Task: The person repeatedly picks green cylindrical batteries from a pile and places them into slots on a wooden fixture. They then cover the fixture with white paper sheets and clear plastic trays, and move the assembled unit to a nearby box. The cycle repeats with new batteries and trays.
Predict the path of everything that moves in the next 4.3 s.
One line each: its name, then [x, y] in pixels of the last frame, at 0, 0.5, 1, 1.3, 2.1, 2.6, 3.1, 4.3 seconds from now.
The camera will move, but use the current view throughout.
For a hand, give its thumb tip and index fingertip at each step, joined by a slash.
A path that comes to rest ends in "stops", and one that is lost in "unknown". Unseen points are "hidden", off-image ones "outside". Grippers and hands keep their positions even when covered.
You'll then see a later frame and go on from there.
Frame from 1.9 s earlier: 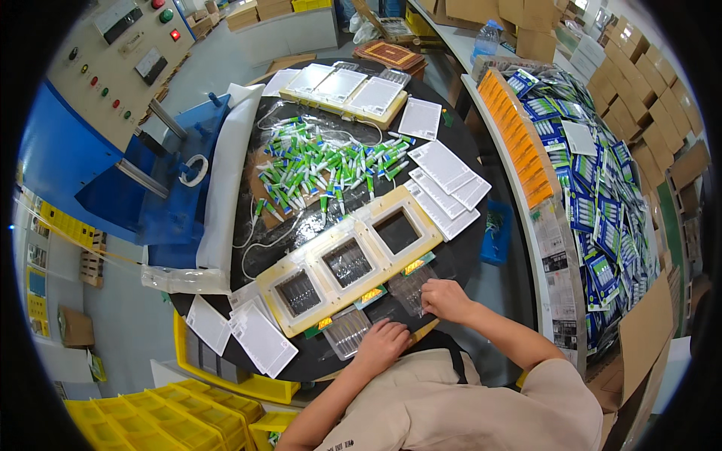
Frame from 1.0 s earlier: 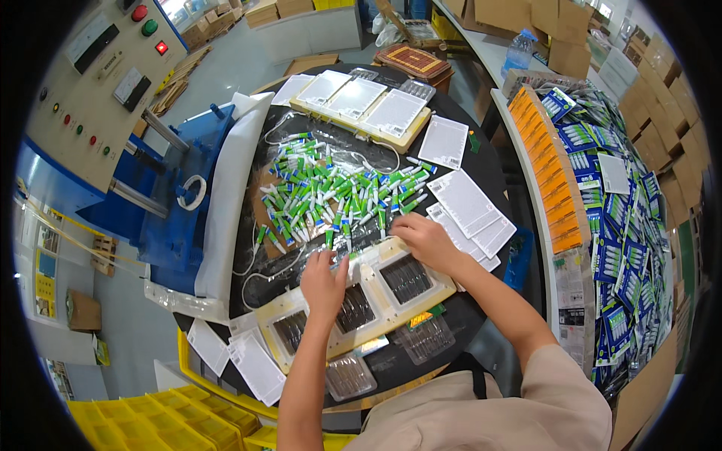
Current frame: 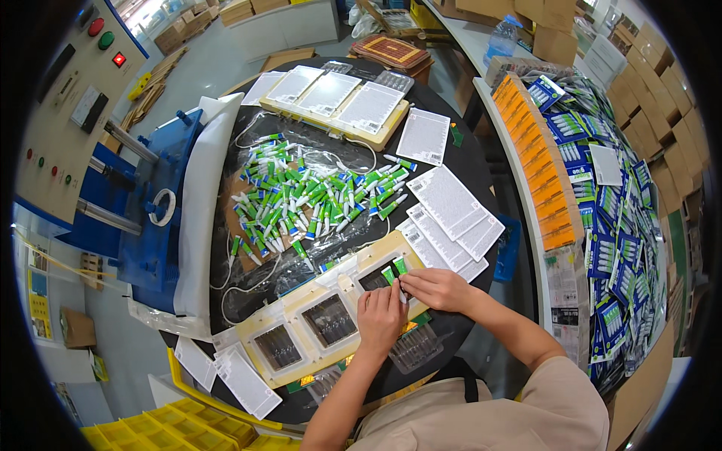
green and white tube: hidden hidden hidden hidden [391, 208] [388, 211] [401, 288] [393, 279]
green and white tube: hidden hidden hidden hidden hidden hidden [350, 241] [373, 287]
left hand: [405, 297]/[397, 281] [412, 305]/[396, 280] [410, 308]/[396, 280] [409, 309]/[395, 282] [411, 309]/[395, 283] [359, 258]/[349, 245] [347, 254]/[344, 246] [380, 305]/[379, 293]
right hand: [416, 293]/[406, 284] [419, 294]/[410, 282] [418, 296]/[407, 283] [420, 296]/[410, 284] [417, 294]/[408, 282] [405, 215]/[396, 206] [409, 299]/[407, 288] [405, 292]/[404, 283]

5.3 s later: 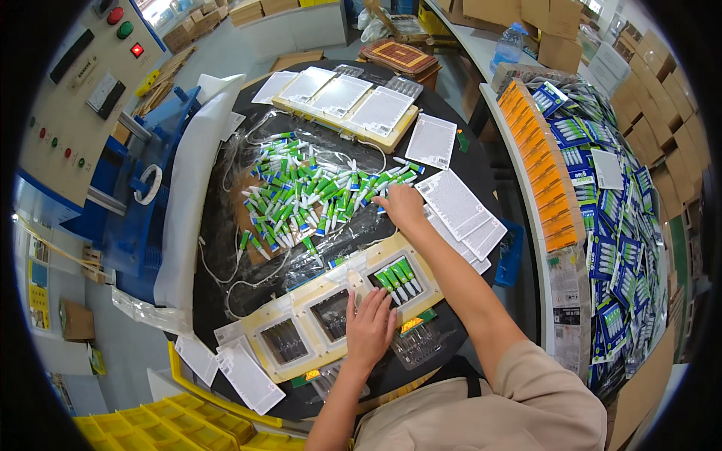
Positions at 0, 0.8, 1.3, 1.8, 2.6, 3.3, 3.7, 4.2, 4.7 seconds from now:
green and white tube: [380, 207] [381, 291] [379, 289] [373, 278] [379, 287] stops
left hand: [391, 313]/[386, 298] [372, 347]/[369, 341] [375, 341]/[374, 335] [377, 332]/[377, 326] [400, 313]/[384, 285] [390, 316]/[377, 287] [390, 316]/[376, 287] [393, 321]/[380, 288] [398, 318]/[383, 287]
right hand: [377, 201]/[394, 203] [397, 305]/[398, 295] [389, 302]/[396, 297] [374, 285]/[381, 281] [400, 288]/[394, 271] [390, 301]/[398, 299] [392, 296]/[402, 299] [396, 292]/[393, 280] [398, 291]/[393, 278]

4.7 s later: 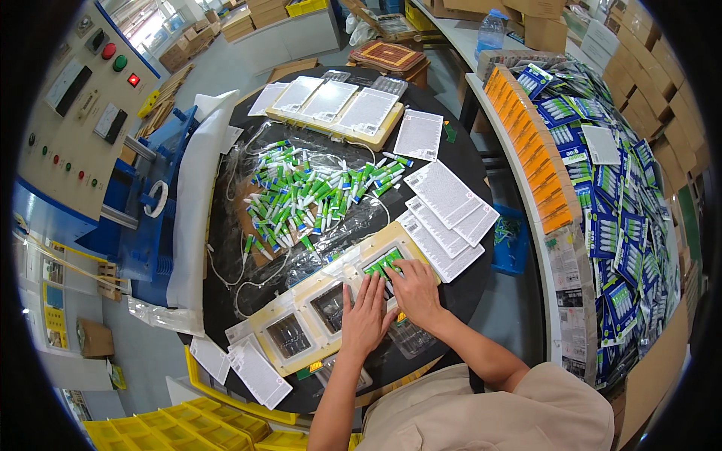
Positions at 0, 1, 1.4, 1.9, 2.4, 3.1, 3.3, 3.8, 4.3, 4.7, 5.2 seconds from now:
green and white tube: [262, 250] [248, 253] [259, 346] [268, 335] [271, 341] stops
green and white tube: [307, 244] [296, 300] [280, 332] [277, 337] stops
green and white tube: [247, 248] [247, 248] [247, 248] [247, 248] [252, 242] [279, 332] stops
green and white tube: hidden hidden hidden hidden [264, 224] [284, 329] [282, 326] [281, 332] stops
green and white tube: hidden hidden hidden hidden hidden hidden hidden hidden hidden [272, 245] [286, 329]
green and white tube: hidden hidden hidden hidden hidden hidden hidden hidden hidden [289, 218] [294, 279]
left hand: [397, 308]/[381, 280] [259, 267]/[253, 265] [280, 355]/[272, 347] [301, 344]/[287, 335] [256, 251]/[251, 249] [308, 341]/[298, 332] [307, 346]/[298, 336] [316, 350]/[304, 334] [279, 256]/[273, 257] [282, 249]/[276, 249] [317, 342]/[310, 333]
right hand: [394, 282]/[389, 270] [317, 306]/[308, 296] [301, 347]/[292, 338] [278, 274]/[277, 268] [280, 228]/[282, 225] [321, 336]/[306, 327] [315, 336]/[300, 324] [318, 305]/[311, 296] [305, 225]/[312, 222] [295, 234]/[300, 229] [320, 276]/[318, 267]

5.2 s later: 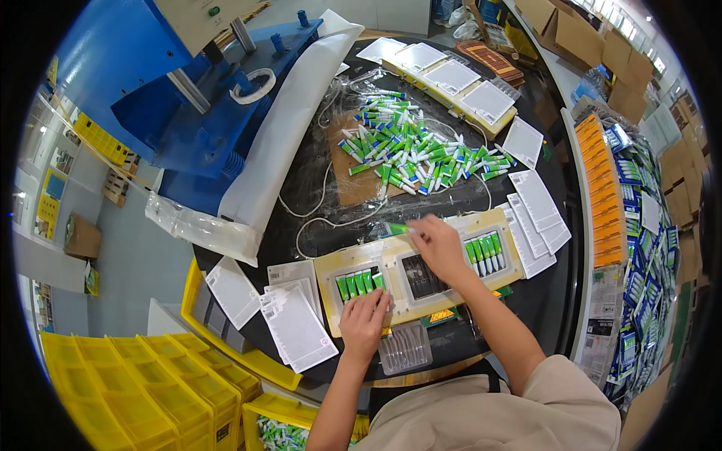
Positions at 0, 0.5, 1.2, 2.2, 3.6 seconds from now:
green and white tube: [400, 229] [413, 271] stops
green and white tube: hidden [379, 193] [379, 193] [418, 270] [416, 274]
left hand: [384, 306]/[383, 294] [385, 309]/[380, 292] [376, 230]/[365, 221] [417, 302]/[423, 285] [424, 308]/[414, 282]
right hand: [411, 235]/[411, 226] [425, 295]/[417, 278] [411, 230]/[420, 224] [439, 292]/[432, 280] [444, 256]/[438, 245]

